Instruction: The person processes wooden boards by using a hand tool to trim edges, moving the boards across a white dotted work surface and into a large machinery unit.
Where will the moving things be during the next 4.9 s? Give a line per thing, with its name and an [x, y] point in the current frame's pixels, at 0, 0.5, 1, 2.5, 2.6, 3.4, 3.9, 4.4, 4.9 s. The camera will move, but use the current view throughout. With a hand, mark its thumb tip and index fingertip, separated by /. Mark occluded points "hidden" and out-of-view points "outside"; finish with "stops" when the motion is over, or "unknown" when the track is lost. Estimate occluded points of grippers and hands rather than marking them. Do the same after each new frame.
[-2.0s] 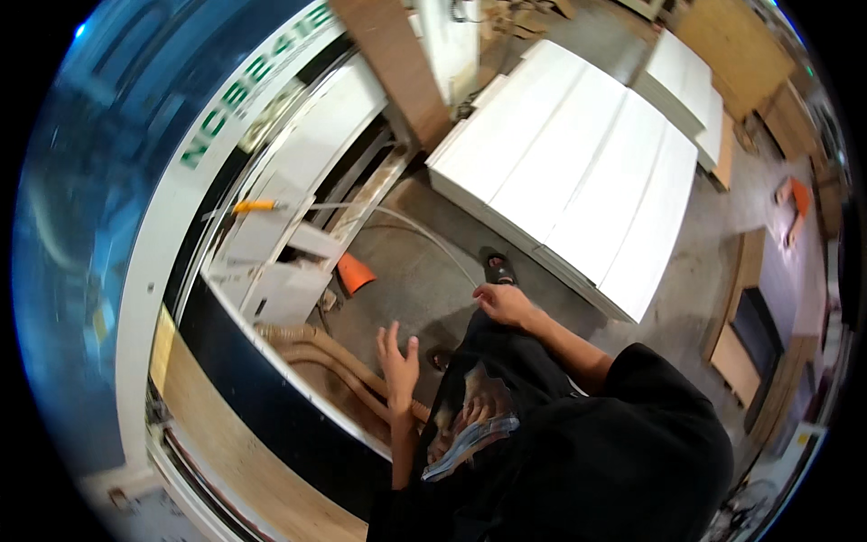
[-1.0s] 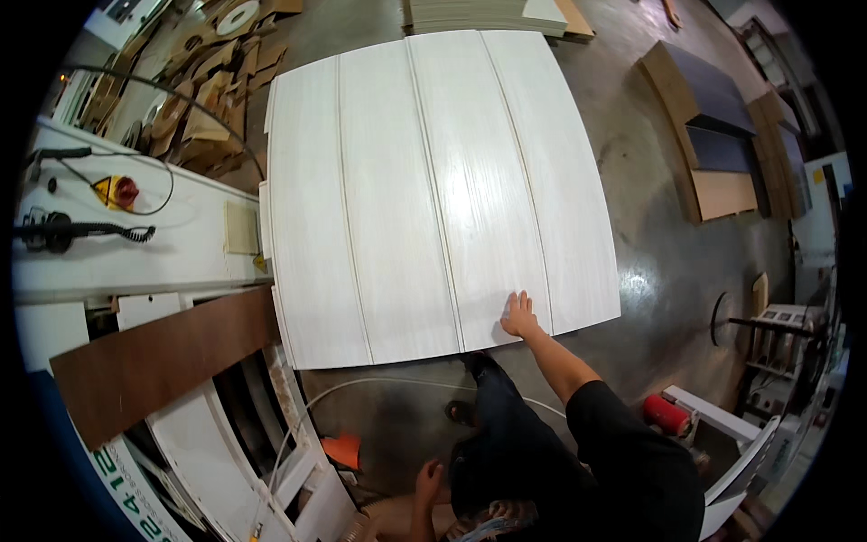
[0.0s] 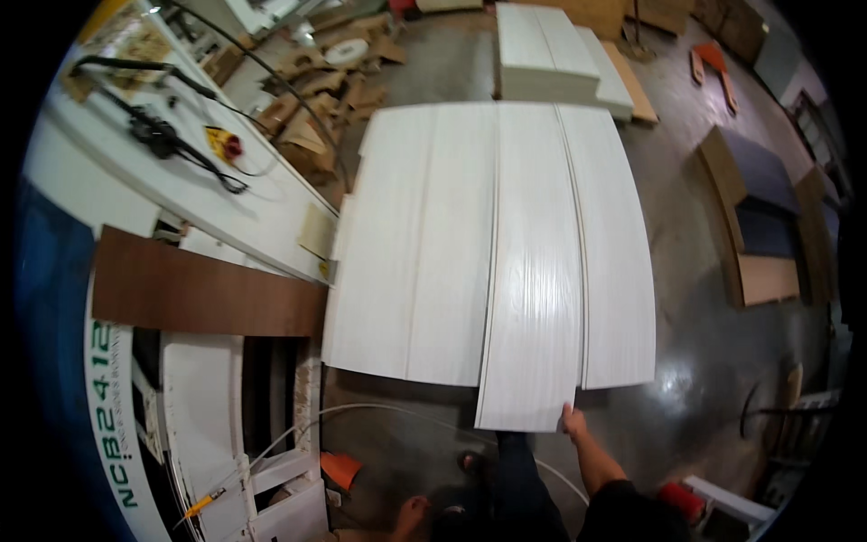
long white wood-grain board: [535, 253] [448, 358] [434, 432] outside outside hidden hidden hidden hidden
left hand: [428, 497]/[428, 494] [376, 496]/[393, 483] outside unknown
right hand: [566, 402]/[564, 417] [472, 471]/[471, 483] [517, 350]/[515, 359] outside outside outside outside outside outside

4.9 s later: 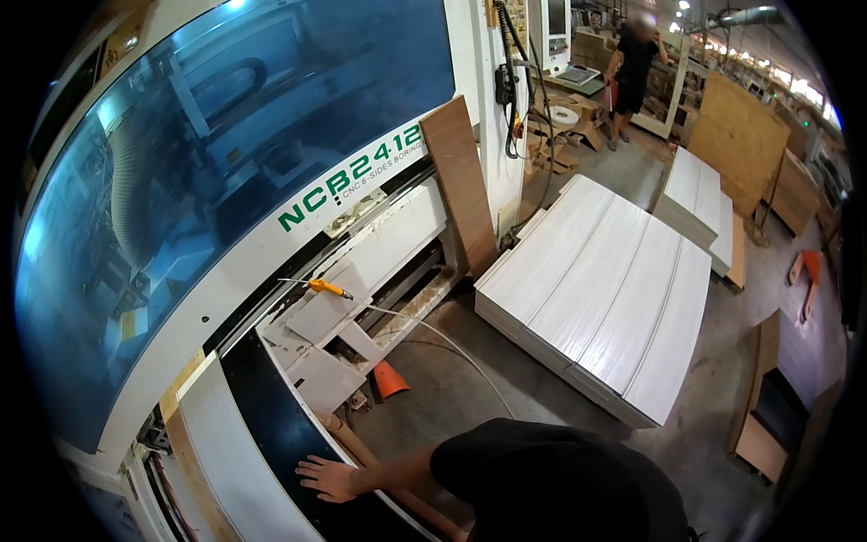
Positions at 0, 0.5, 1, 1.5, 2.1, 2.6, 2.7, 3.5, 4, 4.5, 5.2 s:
long white wood-grain board: [244, 477] [236, 460] [254, 505] outside [246, 540] [227, 514] [231, 511] [232, 529] [231, 529] [225, 520] [193, 455]
right hand: [321, 498]/[303, 483] [312, 499]/[289, 480] [287, 485]/[262, 473] [264, 490]/[242, 482] [245, 466]/[221, 460] [223, 426]/[215, 409] [219, 398]/[215, 376] [224, 438]/[211, 410] [231, 464]/[220, 430] [230, 466]/[216, 438] [308, 498]/[287, 489]

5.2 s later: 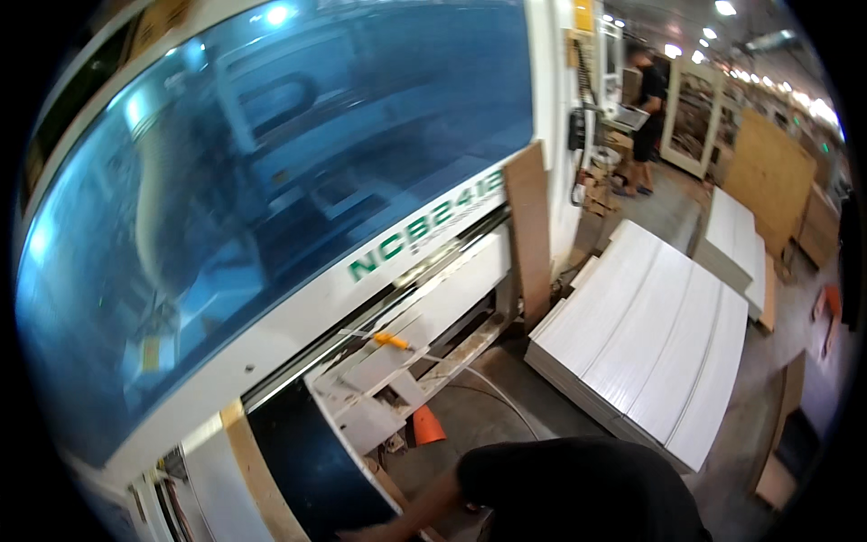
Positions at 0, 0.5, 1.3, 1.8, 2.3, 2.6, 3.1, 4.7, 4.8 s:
left hand: outside [439, 498]/[413, 498] [583, 399]/[569, 385] [764, 155]/[748, 122] [674, 417]/[675, 399] [667, 447]/[660, 441] [723, 454]/[717, 455] unknown
right hand: outside/[331, 540] [648, 372]/[645, 376] [634, 514]/[630, 516] [675, 515]/[673, 514] outside [685, 541]/[684, 540] outside unknown

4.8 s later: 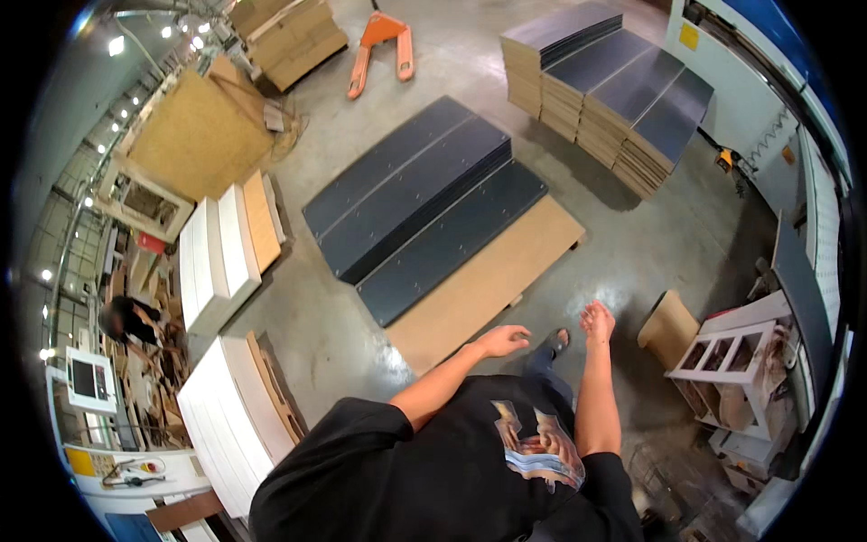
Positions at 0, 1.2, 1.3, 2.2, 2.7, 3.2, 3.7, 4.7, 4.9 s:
left hand: [527, 345]/[528, 336] [655, 138]/[652, 141] [653, 149]/[650, 153] [708, 101]/[708, 104] [714, 116]/[713, 116] [778, 135]/[778, 137] [808, 166]/[809, 173] [806, 173]/[806, 180] [804, 173]/[804, 182]
right hand: [593, 301]/[593, 301] [734, 147]/[734, 148] [739, 135]/[739, 137] [752, 127]/[755, 133] [791, 137]/[793, 141] [804, 175]/[805, 178] stops

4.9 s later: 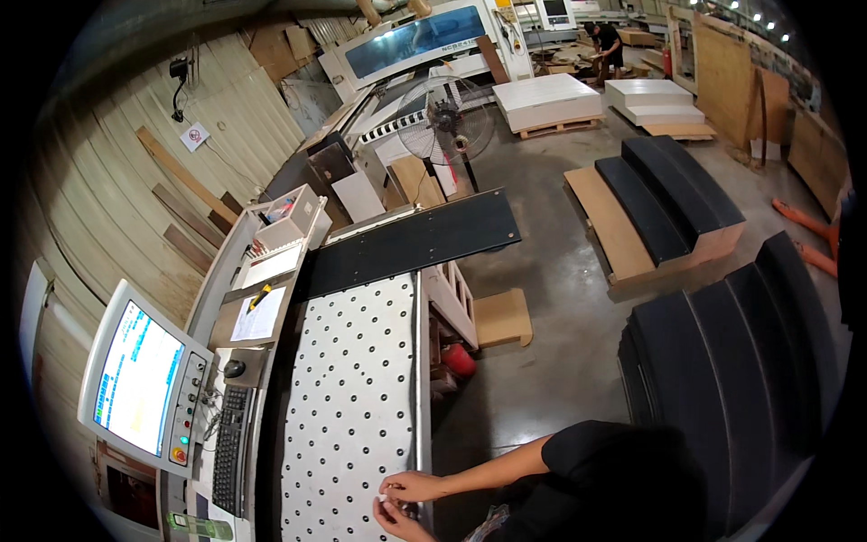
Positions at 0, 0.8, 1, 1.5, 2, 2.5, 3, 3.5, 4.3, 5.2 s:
left hand: [386, 503]/[377, 500] [386, 457]/[412, 430] [359, 500]/[357, 458] [374, 535]/[354, 523] [405, 528]/[391, 515] [412, 541]/[403, 537] outside/[439, 541] [396, 513]/[364, 500] outside/[305, 485] outside
right hand: [384, 491]/[383, 495] [419, 469]/[392, 449] [459, 433]/[453, 427] [591, 475]/[595, 474] [538, 454]/[537, 455] [393, 506]/[389, 506] [375, 510]/[381, 508] stops

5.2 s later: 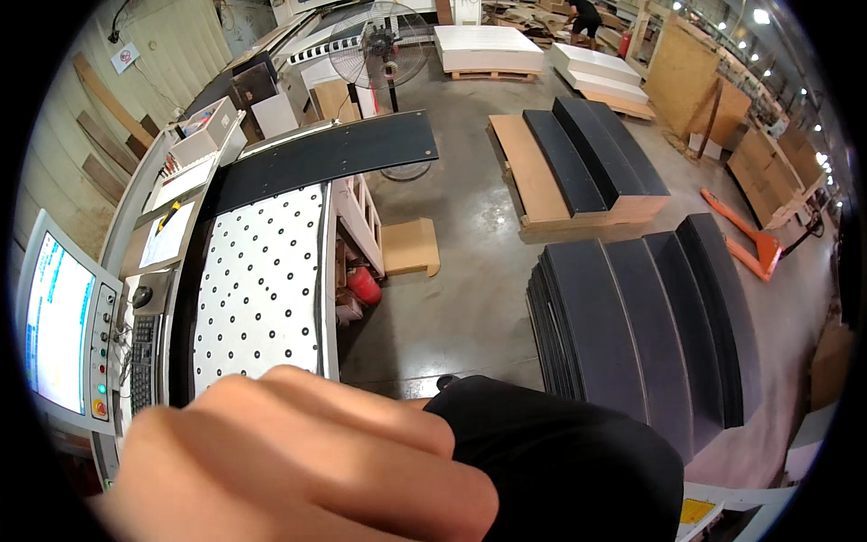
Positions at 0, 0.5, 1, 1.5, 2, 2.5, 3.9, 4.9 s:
left hand: outside/[305, 483] outside/[391, 523] outside outside [321, 421]/[300, 424] [331, 511]/[335, 516] [361, 476]/[324, 471] [353, 475]/[320, 467]

